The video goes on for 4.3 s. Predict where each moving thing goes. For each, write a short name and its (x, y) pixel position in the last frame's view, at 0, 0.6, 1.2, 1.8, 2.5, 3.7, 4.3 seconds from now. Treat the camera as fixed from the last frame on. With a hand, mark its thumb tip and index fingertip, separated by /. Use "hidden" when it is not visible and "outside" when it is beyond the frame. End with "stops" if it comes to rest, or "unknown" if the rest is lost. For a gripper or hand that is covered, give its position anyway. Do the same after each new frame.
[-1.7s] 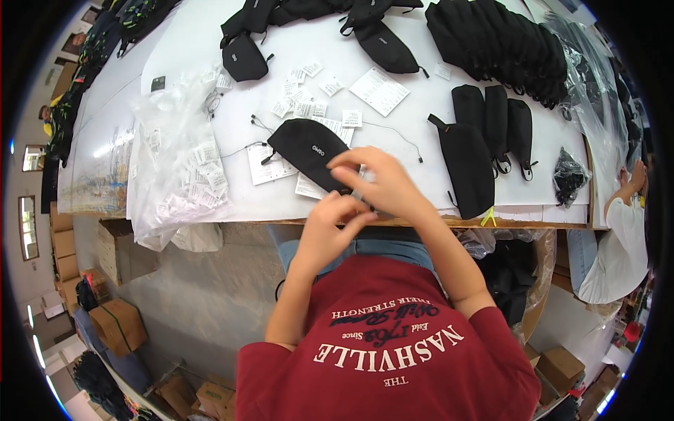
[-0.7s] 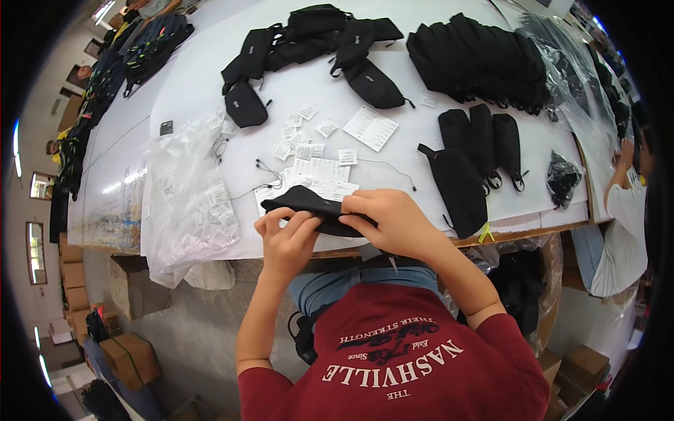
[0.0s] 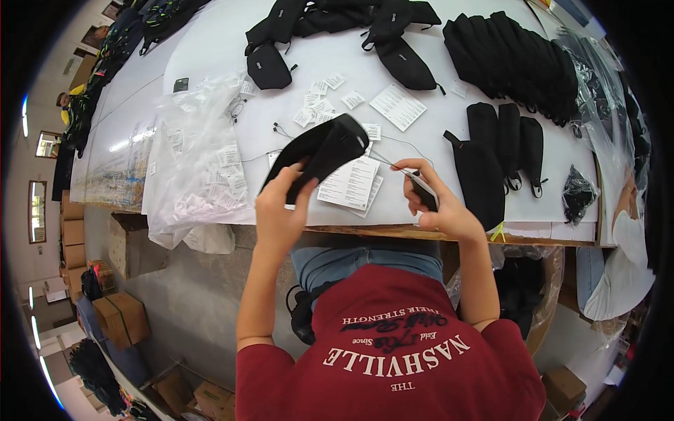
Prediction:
black zip pouch: (319, 153) (372, 229) (392, 230) (395, 243) (403, 173) (398, 192) (405, 188)
folded black and white hang tag: (421, 189) (476, 155) (425, 193) hidden hidden hidden hidden
left hand: (313, 183)/(304, 174) (358, 245)/(349, 238) (378, 246)/(376, 235) (389, 164)/(387, 150) (373, 161)/(349, 126) (397, 192)/(398, 181) (401, 187)/(406, 178)
right hand: (407, 213)/(399, 173) (479, 145)/(471, 154) (427, 197)/(430, 202) (408, 267)/(421, 260) (426, 215)/(433, 207) (426, 186)/(434, 177) (438, 175)/(447, 166)

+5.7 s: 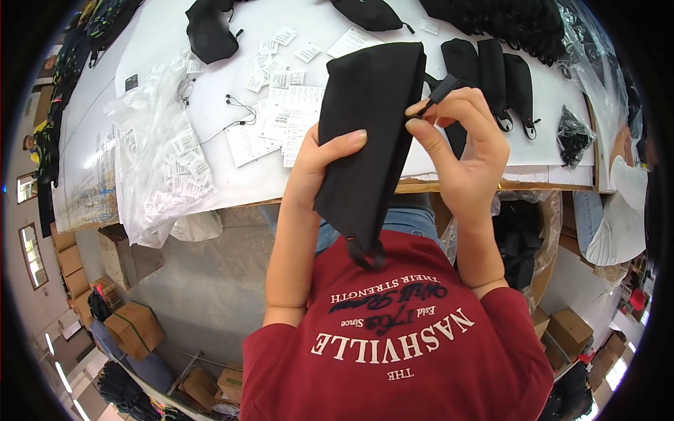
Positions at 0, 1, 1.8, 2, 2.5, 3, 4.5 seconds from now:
black zip pouch: (369, 137) (344, 129) (377, 172) (422, 174) (532, 87) stops
folded black and white hang tag: (298, 142) (298, 142) (298, 142) (298, 142) (298, 142) (328, 132) (274, 171)
thin black tag string: (400, 92) (400, 92) (400, 92) (400, 92) (400, 92) (400, 92) (405, 112)
left hand: (358, 130)/(367, 113) (334, 112)/(347, 108) (315, 177)/(302, 153) (331, 180)/(334, 155) (345, 174)/(354, 161) (330, 147)/(332, 141) (273, 168)/(265, 163)
right hand: (400, 135)/(412, 124) (368, 225)/(370, 209) (410, 180)/(412, 154) (454, 171)/(458, 149) (514, 113)/(524, 93) (514, 119)/(534, 103) (430, 117)/(433, 110)

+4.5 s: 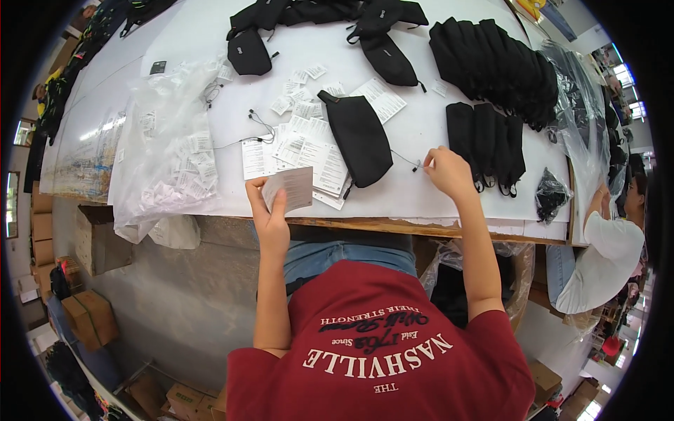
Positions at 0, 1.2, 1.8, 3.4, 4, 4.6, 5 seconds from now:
black zip pouch: (359, 139) (359, 139) (359, 139) (390, 125) (414, 170) (436, 164) (440, 155)
folded black and white hang tag: (289, 188) (345, 209) (355, 211) (436, 187) (428, 181) (469, 183) (426, 165)
thin black tag string: (404, 159) (365, 198) (371, 198) (450, 169) (440, 156) (452, 135) (449, 126)
left hand: (281, 188)/(274, 182) (350, 209)/(343, 198) (352, 212)/(351, 202) (379, 91)/(357, 98) (410, 157)/(415, 150) (415, 133)/(418, 128) (433, 132)/(428, 125)
right hand: (423, 167)/(426, 161) (364, 204)/(367, 199) (368, 206)/(372, 202) (433, 187)/(428, 184) (421, 174)/(424, 165) (488, 154)/(493, 145) (424, 156)/(425, 139)

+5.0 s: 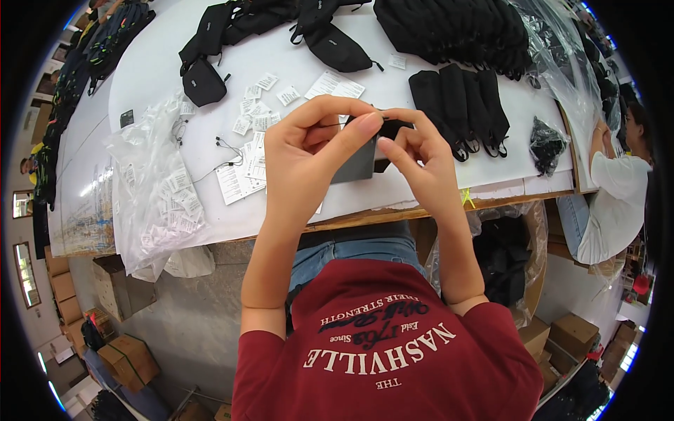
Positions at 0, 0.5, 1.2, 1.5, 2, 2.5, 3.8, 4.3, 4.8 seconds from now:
black zip pouch: (388, 142) (368, 131) (381, 152) (380, 156) (382, 158) (379, 157) (388, 150) (397, 149) (387, 146)
folded black and white hang tag: (356, 163) (364, 154) (355, 146) (348, 149) (346, 150) (344, 150) (381, 158) (413, 184) (392, 141)
thin black tag string: (377, 111) (381, 117) (393, 128) (386, 133) (387, 135) (384, 135) (417, 153) (441, 175) (426, 156)
left hand: (368, 121)/(363, 114) (369, 122)/(368, 113) (382, 135)/(374, 130) (373, 139)/(367, 133) (377, 145)/(370, 139) (372, 143)/(365, 137) (371, 166)/(363, 152) (380, 168)/(378, 153) (385, 164)/(384, 150)
right hand: (380, 144)/(378, 125) (375, 126)/(374, 122) (404, 126)/(396, 128) (400, 133)/(394, 133) (399, 139)/(395, 140) (400, 137)/(393, 137) (439, 140)/(436, 146) (458, 175)/(453, 173) (399, 160)/(411, 133)

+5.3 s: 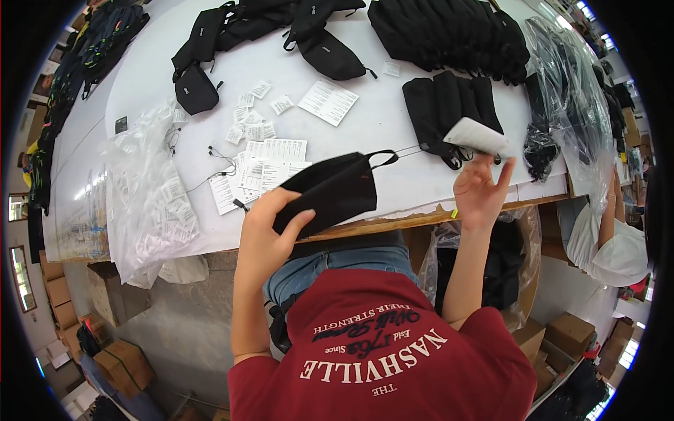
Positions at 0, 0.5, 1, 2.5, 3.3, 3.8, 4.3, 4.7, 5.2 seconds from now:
black zip pouch: (329, 193) (346, 255) (337, 240) (284, 192) (338, 212) (333, 219) (297, 185) (287, 183) (288, 177)
folded black and white hang tag: (477, 138) (406, 177) (338, 221) hidden hidden hidden hidden hidden hidden
thin black tag string: (409, 152) (395, 209) hidden hidden hidden hidden hidden hidden hidden
left hand: (308, 214)/(299, 203) (330, 272)/(323, 260) (338, 262)/(334, 249) (276, 198)/(281, 172) (335, 203)/(338, 187) (323, 200)/(333, 182) (286, 162)/(301, 160) (274, 155)/(291, 156) (272, 156)/(286, 153)
right hand: (508, 159)/(490, 151) (401, 158)/(392, 173) (341, 228)/(357, 225) (339, 218)/(336, 198) (367, 165)/(370, 156) (362, 156)/(367, 147) (335, 242)/(334, 232) (334, 255)/(328, 248) (337, 246)/(329, 224)

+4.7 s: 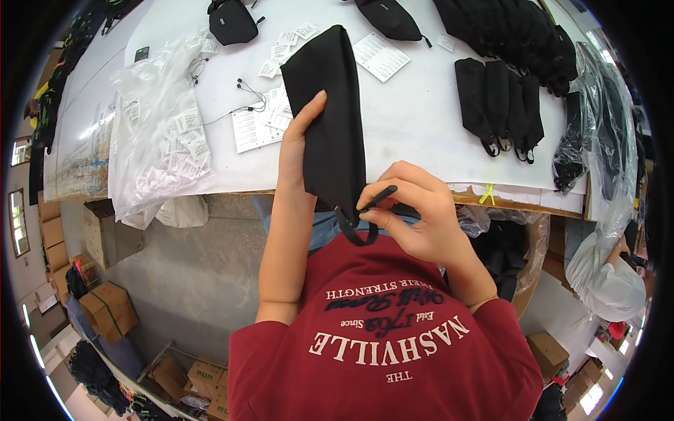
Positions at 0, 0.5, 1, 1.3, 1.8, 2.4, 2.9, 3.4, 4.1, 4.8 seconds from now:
black zip pouch: (330, 124) (326, 120) (381, 143) (396, 170) (484, 150) (545, 118) (543, 114) (542, 112) (540, 113) (543, 117)
thin black tag string: (226, 114) (226, 114) (226, 114) (226, 114) (226, 114) (226, 114) (226, 114) (237, 108) (165, 46) (188, 14)
left hand: (316, 93)/(336, 98) (314, 95)/(330, 95) (331, 148)/(284, 111) (343, 184)/(338, 142) (389, 191)/(391, 167) (374, 183)/(381, 177) (320, 137)/(300, 113) (237, 108)/(234, 107) (171, 43)/(169, 35) (182, 12)/(180, 4)
right hand: (369, 214)/(367, 203) (374, 204)/(373, 177) (419, 161)/(422, 117) (443, 175)/(435, 143) (521, 164)/(521, 142) (535, 150)/(556, 135) (526, 156)/(545, 149) (526, 154)/(541, 146) (526, 156)/(540, 148) (532, 159)/(547, 158)

